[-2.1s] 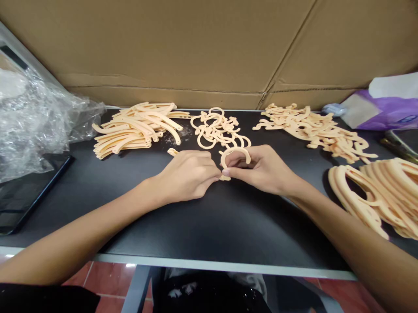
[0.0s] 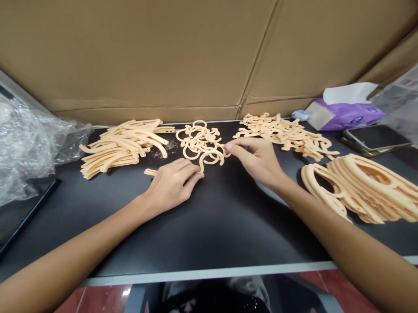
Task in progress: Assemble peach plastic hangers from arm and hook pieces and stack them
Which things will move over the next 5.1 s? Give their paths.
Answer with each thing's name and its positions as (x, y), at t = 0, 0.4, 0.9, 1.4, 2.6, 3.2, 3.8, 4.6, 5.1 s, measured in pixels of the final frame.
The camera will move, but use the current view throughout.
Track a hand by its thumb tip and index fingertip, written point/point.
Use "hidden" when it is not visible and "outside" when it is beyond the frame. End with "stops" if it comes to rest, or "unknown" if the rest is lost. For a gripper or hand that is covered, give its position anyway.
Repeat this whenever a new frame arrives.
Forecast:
peach C-shaped hanger hook: (208, 155) (209, 156) (219, 171) (221, 178) (199, 148) (200, 150) (209, 161) (207, 161) (199, 144)
peach curved hanger arm: (171, 175) (171, 174) (177, 178) (177, 184) (172, 176) (173, 176) (176, 178) stops
peach curved hanger arm: (152, 141) (152, 141) (152, 141) (152, 141) (229, 153) (227, 153) (233, 144) (223, 161) (231, 163)
left hand: (201, 175)/(199, 177) (201, 174)/(200, 177) (208, 186)/(205, 187) (208, 195)/(205, 197) (196, 167)/(198, 170) (197, 168)/(198, 171) (202, 177)/(204, 180) (201, 173)/(201, 173) (199, 169)/(198, 169)
right hand: (224, 150)/(221, 155) (234, 150)/(224, 153) (217, 161)/(209, 161) (170, 159)/(161, 156) (240, 149)/(235, 152) (241, 149)/(235, 150) (245, 129)/(242, 128) (215, 171)/(220, 167) (216, 171)/(208, 167)

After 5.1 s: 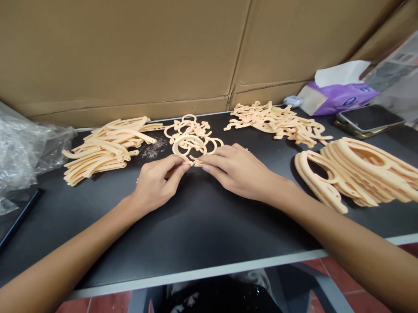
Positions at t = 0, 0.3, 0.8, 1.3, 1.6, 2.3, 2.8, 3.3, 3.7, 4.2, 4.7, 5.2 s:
peach C-shaped hanger hook: (186, 141) (190, 148) (194, 161) (193, 159) (196, 150) (194, 156) (179, 156) (184, 160) (187, 160) (177, 151) (177, 147) (177, 143)
peach curved hanger arm: (165, 176) (167, 173) (169, 174) (174, 176) (174, 176) (173, 181) (168, 182) (167, 181) (165, 182) stops
peach curved hanger arm: (221, 158) (223, 156) (223, 154) (224, 155) (223, 157) (221, 161) (222, 161) (225, 161) (224, 161) (219, 162) (214, 169) (214, 171)
left hand: (187, 168)/(187, 167) (190, 171)/(192, 169) (191, 175)/(195, 175) (193, 178)/(197, 177) (192, 177)/(195, 178) (195, 179)/(197, 182) (196, 178)/(197, 181) (195, 178)/(198, 180) (195, 177)/(197, 178) (193, 171)/(193, 172) (190, 171)/(190, 170) (188, 169)/(187, 174)
right hand: (205, 167)/(198, 164) (207, 166)/(203, 165) (212, 163)/(203, 162) (214, 164)/(208, 167) (213, 167)/(207, 170) (209, 171)/(209, 176) (208, 171)/(207, 176) (212, 169)/(214, 176) (209, 169)/(212, 175) (203, 170)/(200, 172) (204, 163)/(198, 169) (239, 130)/(230, 131)

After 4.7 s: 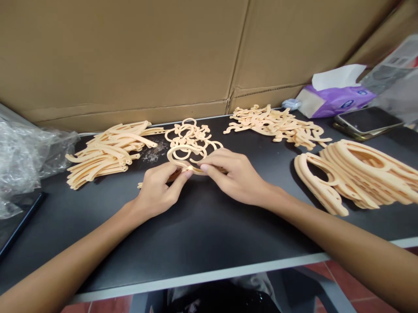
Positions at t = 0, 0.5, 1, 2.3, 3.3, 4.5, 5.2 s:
peach C-shaped hanger hook: (178, 150) (178, 146) (184, 157) (185, 150) (194, 144) stops
peach curved hanger arm: (166, 181) (166, 181) (166, 181) (168, 181) (175, 176) stops
peach curved hanger arm: (214, 171) (215, 174) (217, 173) (215, 175) (223, 172) stops
left hand: (191, 173)/(190, 172) (189, 171)/(187, 177) (190, 175)/(191, 174) (189, 171)/(188, 169) (228, 238)/(228, 198) (228, 242)/(223, 192) unknown
right hand: (204, 166)/(198, 172) (239, 132)/(230, 134) (230, 141)/(222, 141) (204, 178)/(209, 180) (209, 165)/(213, 174) (235, 236)/(224, 203) (238, 226)/(230, 209)

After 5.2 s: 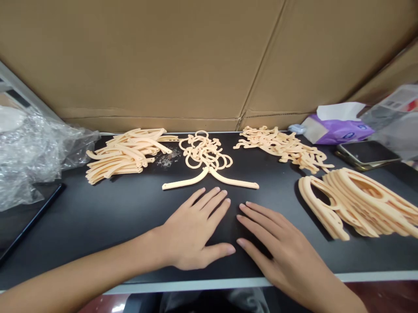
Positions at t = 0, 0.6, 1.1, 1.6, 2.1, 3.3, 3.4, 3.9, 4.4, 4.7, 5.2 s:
peach C-shaped hanger hook: (207, 154) (207, 154) (207, 154) (207, 152) (206, 147) (169, 141) (164, 146) (156, 154) (148, 162) (150, 163) (151, 166)
peach curved hanger arm: (187, 183) (187, 183) (188, 181) (189, 179) (186, 176) (156, 181) (150, 189) (144, 196) (143, 186) (143, 185) (145, 180)
peach curved hanger arm: (234, 183) (234, 183) (234, 183) (232, 182) (232, 179) (200, 173) (195, 176) (192, 179) (198, 182) stops
peach wavy hanger end piece: hidden hidden hidden hidden hidden (223, 174) (219, 179) (217, 183) (228, 164) (225, 171) (225, 179)
right hand: (245, 237)/(238, 220) (246, 153)/(238, 147) (241, 158)/(234, 153) (240, 154)/(236, 154) (241, 152)/(236, 152) (216, 176)/(215, 181) (214, 179)/(212, 184) (211, 185)/(213, 189) (225, 173)/(227, 179) (224, 176)/(225, 183) (223, 181)/(227, 189)

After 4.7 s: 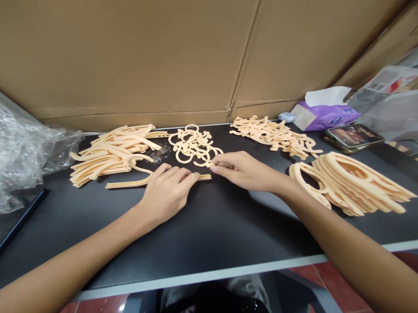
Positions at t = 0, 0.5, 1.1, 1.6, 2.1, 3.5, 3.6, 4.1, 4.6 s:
peach C-shaped hanger hook: (136, 162) (138, 164) (138, 166) (139, 167) (139, 166) (138, 160) (140, 158) (171, 151) (183, 163)
peach curved hanger arm: (131, 184) (132, 180) (131, 179) (133, 179) (132, 181) (130, 183) (131, 179) (147, 168) (162, 177)
peach curved hanger arm: (189, 177) (188, 179) (188, 178) (188, 179) (188, 179) (190, 175) (192, 174) (210, 169) (221, 175)
peach wavy hanger end piece: (215, 164) (215, 172) (214, 177) (213, 178) (214, 178) (217, 172) (219, 168) (235, 165) (251, 161)
left hand: (188, 180)/(197, 178) (195, 182)/(194, 179) (195, 182)/(195, 182) (193, 182)/(199, 184) (192, 181)/(199, 184) (192, 181)/(198, 178) (192, 182)/(198, 175) (195, 183)/(201, 174) (201, 193)/(212, 185)
right hand: (214, 169)/(216, 176) (213, 174)/(218, 182) (214, 176)/(217, 183) (215, 176)/(219, 184) (216, 176)/(219, 185) (217, 172)/(219, 180) (216, 170)/(219, 179) (231, 156)/(229, 164) (256, 143)/(254, 145)

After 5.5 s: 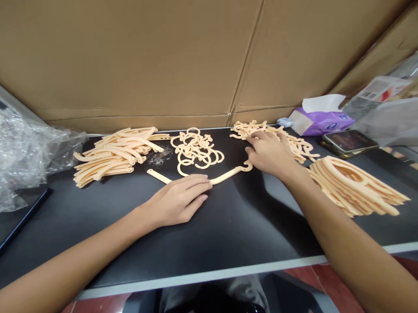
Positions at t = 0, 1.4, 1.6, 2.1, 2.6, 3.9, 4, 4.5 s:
peach C-shaped hanger hook: (184, 167) (203, 160) (203, 157) (200, 128) (208, 123) (229, 144) (227, 141) (237, 145)
peach curved hanger arm: (165, 180) (177, 183) (177, 180) (191, 169) (192, 168) (203, 170) stops
peach curved hanger arm: (222, 177) (221, 175) (220, 169) (237, 152) (236, 158) (249, 161) (249, 160) (253, 159)
peach wavy hanger end piece: (249, 164) (251, 162) (246, 155) (272, 150) (270, 155) (277, 151) stops
peach wavy hanger end piece: hidden (181, 162) (179, 162) (183, 163) (181, 161) (175, 169) (176, 172) (176, 162)
left hand: (205, 196)/(213, 190) (171, 153)/(169, 166) (169, 152)/(170, 163) (174, 157)/(174, 166) (181, 153)/(176, 157) (190, 175)/(182, 175) (192, 178)/(184, 176) (186, 163)/(177, 178)
right hand: (250, 145)/(246, 143) (199, 182)/(199, 179) (201, 176)/(202, 178) (218, 154)/(217, 155) (219, 153)/(216, 151) (194, 177)/(189, 174) (196, 177)/(191, 178) (202, 173)/(194, 173)

